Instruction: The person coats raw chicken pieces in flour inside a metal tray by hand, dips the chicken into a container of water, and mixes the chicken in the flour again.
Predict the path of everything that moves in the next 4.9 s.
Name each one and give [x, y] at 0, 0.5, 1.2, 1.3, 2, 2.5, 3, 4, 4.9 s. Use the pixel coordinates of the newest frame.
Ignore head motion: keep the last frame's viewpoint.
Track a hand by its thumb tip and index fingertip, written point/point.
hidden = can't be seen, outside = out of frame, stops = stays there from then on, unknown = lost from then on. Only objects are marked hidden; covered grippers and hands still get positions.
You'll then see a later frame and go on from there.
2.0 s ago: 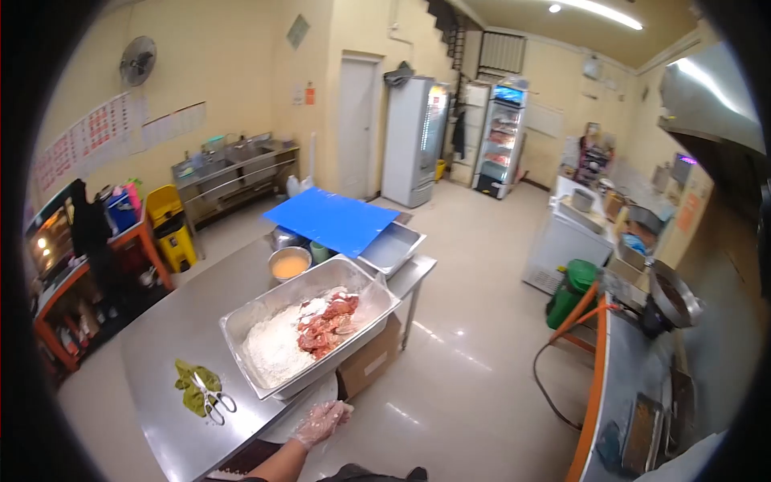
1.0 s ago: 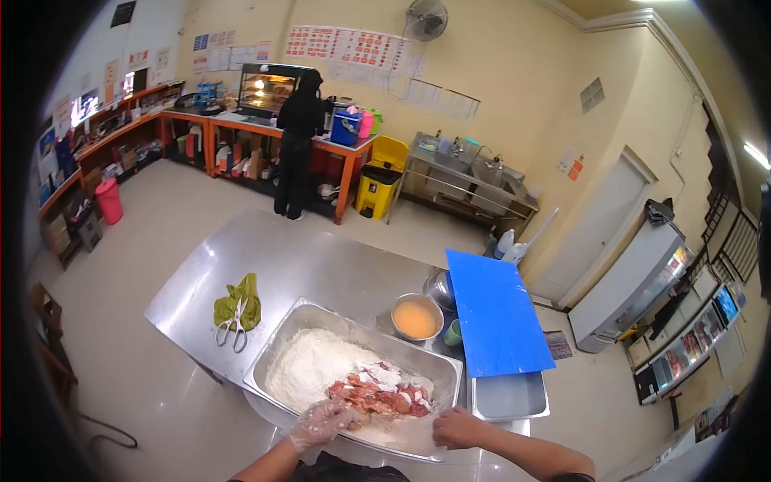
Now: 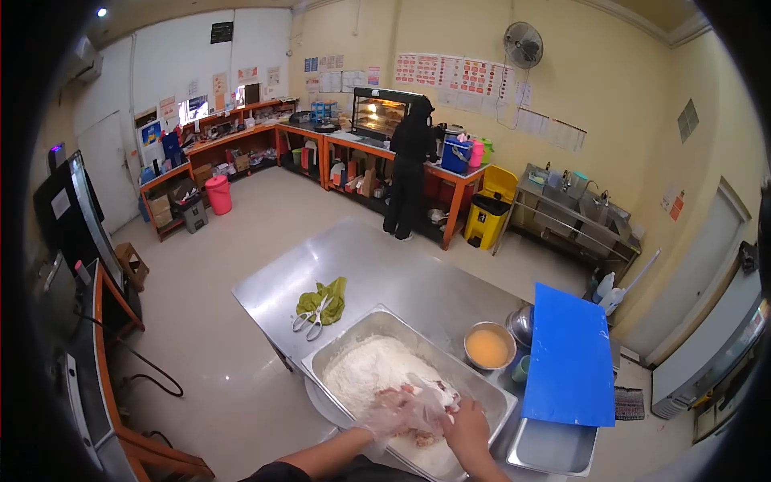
pile of raw chicken pieces: [417, 410] [417, 410] [417, 410] [417, 410] [406, 418] [431, 424] [422, 437] [422, 441] [437, 432]
left hand: [410, 407]/[410, 405] [409, 428]/[419, 422] [402, 440]/[421, 438] [404, 449]/[423, 447] [373, 376]/[396, 388] [414, 436]/[410, 428] [381, 402]/[386, 408] [397, 394]/[410, 402] [417, 408]/[420, 424]
right hand: [449, 411]/[457, 411] [432, 420]/[435, 411] [452, 395]/[427, 377] [457, 402]/[433, 381] [395, 381]/[400, 380] [426, 413]/[430, 415] [393, 376]/[394, 372] [416, 391]/[425, 385] [416, 452]/[438, 457]

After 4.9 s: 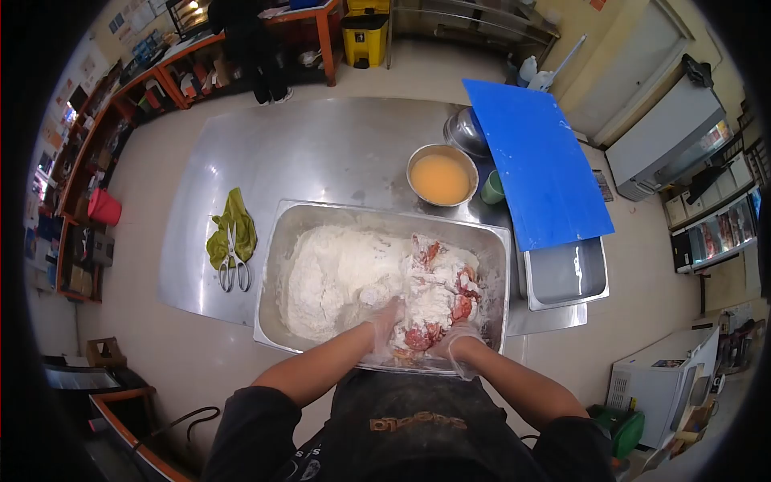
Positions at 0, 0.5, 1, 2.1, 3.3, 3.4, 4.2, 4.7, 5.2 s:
pile of raw chicken pieces: [435, 301] [437, 295] [431, 294] [423, 294] [413, 316] [412, 318] [418, 309] [411, 307] [408, 307]
left hand: [401, 297]/[414, 309] [403, 290]/[426, 302] [390, 296]/[420, 300] [373, 296]/[406, 296] [357, 289]/[379, 290] [356, 282]/[381, 286] [394, 270]/[418, 283] [384, 273]/[368, 278] [406, 297]/[414, 299]
right hand: [431, 350]/[455, 338] [434, 337]/[439, 337] [465, 320]/[467, 320] [453, 299]/[454, 286] [383, 277]/[394, 265] [388, 289]/[396, 277] [431, 280]/[426, 289] [448, 302]/[455, 299] [433, 285]/[419, 287]

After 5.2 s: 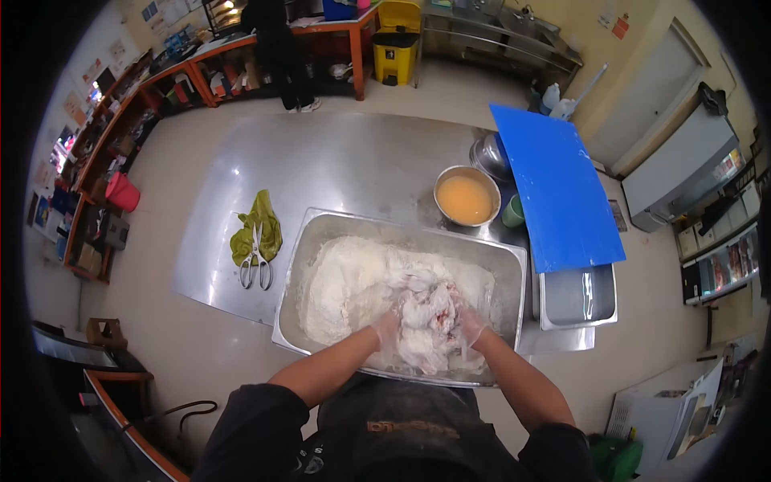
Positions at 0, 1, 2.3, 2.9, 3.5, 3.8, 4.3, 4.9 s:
pile of raw chicken pieces: [426, 318] [432, 305] [426, 317] [426, 327] [439, 306] [431, 319] [436, 309] [435, 300]
left hand: [426, 308]/[432, 311] [402, 248]/[397, 256] [413, 263]/[395, 264] [405, 294]/[396, 293] [417, 284]/[427, 275] [411, 287]/[395, 284] [412, 284]/[415, 299] [423, 238]/[428, 252]
right hand: [452, 300]/[437, 300] [448, 272]/[443, 275] [459, 275]/[456, 269] [456, 303]/[460, 305] [467, 296]/[456, 296] [454, 311]/[456, 310] [459, 313]/[457, 302] [453, 246]/[446, 248]

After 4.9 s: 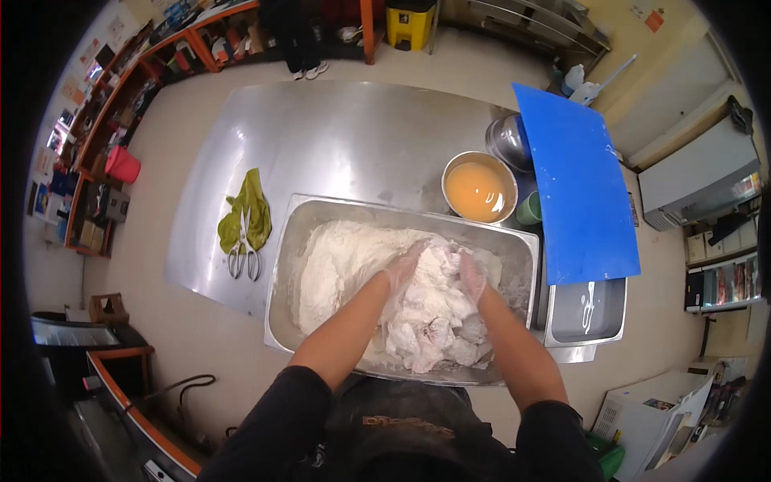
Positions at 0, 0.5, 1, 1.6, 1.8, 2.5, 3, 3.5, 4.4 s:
pile of raw chicken pieces: [434, 307] [433, 324] [438, 316] [426, 313] [427, 322] [438, 331] [434, 320] [433, 326] [437, 316]
left hand: [425, 240]/[430, 251] [412, 298]/[397, 298] [415, 301]/[423, 286] [415, 260]/[411, 258] [408, 278]/[392, 265] [424, 313]/[428, 311] [413, 260]/[391, 269] [408, 295]/[402, 278] [406, 293]/[403, 288]
right hand: [459, 249]/[451, 247] [458, 305]/[453, 312] [480, 306]/[467, 303] [449, 257]/[442, 264] [469, 282]/[473, 286] [465, 329]/[459, 318] [449, 262]/[450, 261] [475, 295]/[480, 292] [498, 319]/[489, 310]

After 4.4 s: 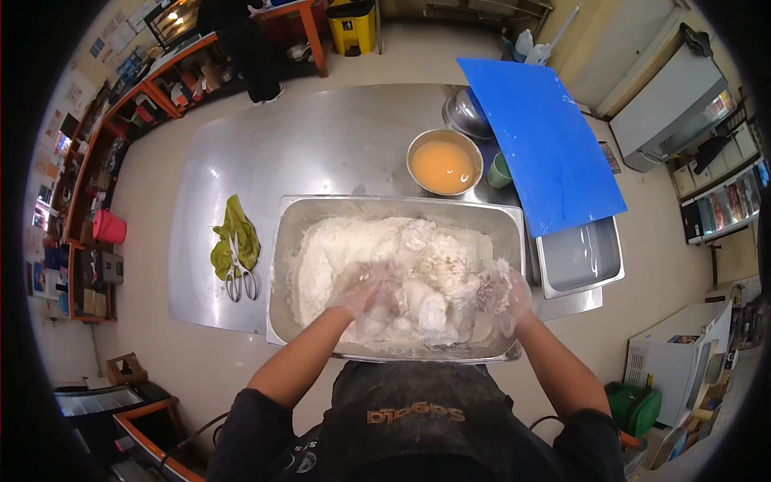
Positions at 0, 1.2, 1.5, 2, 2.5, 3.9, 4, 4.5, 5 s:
pile of raw chicken pieces: [430, 289] [418, 279] [425, 281] [423, 303] [427, 289] [428, 293] [432, 292] [430, 312] [429, 288]
left hand: [394, 272]/[392, 270] [399, 236]/[402, 226] [392, 231]/[392, 243] [407, 277]/[407, 281] [394, 273]/[373, 279] [394, 263]/[388, 264] [399, 268]/[387, 268] [414, 270]/[419, 281] [389, 257]/[379, 245]
right hand: [490, 279]/[480, 273] [438, 222]/[420, 229] [468, 220]/[455, 235] [449, 284]/[434, 296] [473, 287]/[479, 278] [463, 249]/[466, 244] [463, 248]/[469, 240] [431, 267]/[414, 280] [453, 228]/[460, 236]

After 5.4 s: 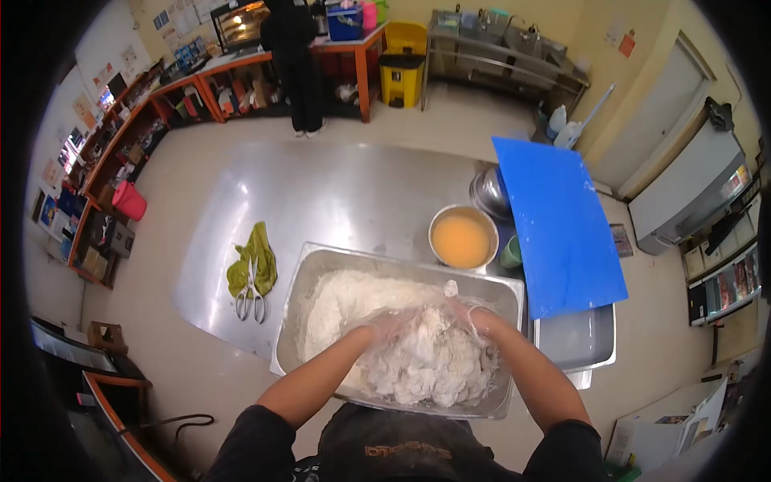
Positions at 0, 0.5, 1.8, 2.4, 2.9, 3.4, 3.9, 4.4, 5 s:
left hand: [419, 321]/[414, 314] [421, 340]/[431, 360] [392, 307]/[376, 303] [405, 299]/[413, 303] [416, 335]/[415, 341] [392, 324]/[386, 316] [406, 305]/[410, 308] [396, 332]/[399, 336] [398, 321]/[400, 310]
right hand: [446, 298]/[445, 305] [446, 343]/[437, 353] [469, 337]/[467, 330] [472, 306]/[463, 305] [443, 353]/[430, 354] [477, 328]/[470, 325] [456, 296]/[438, 306] [445, 349]/[447, 352] [480, 336]/[468, 329]

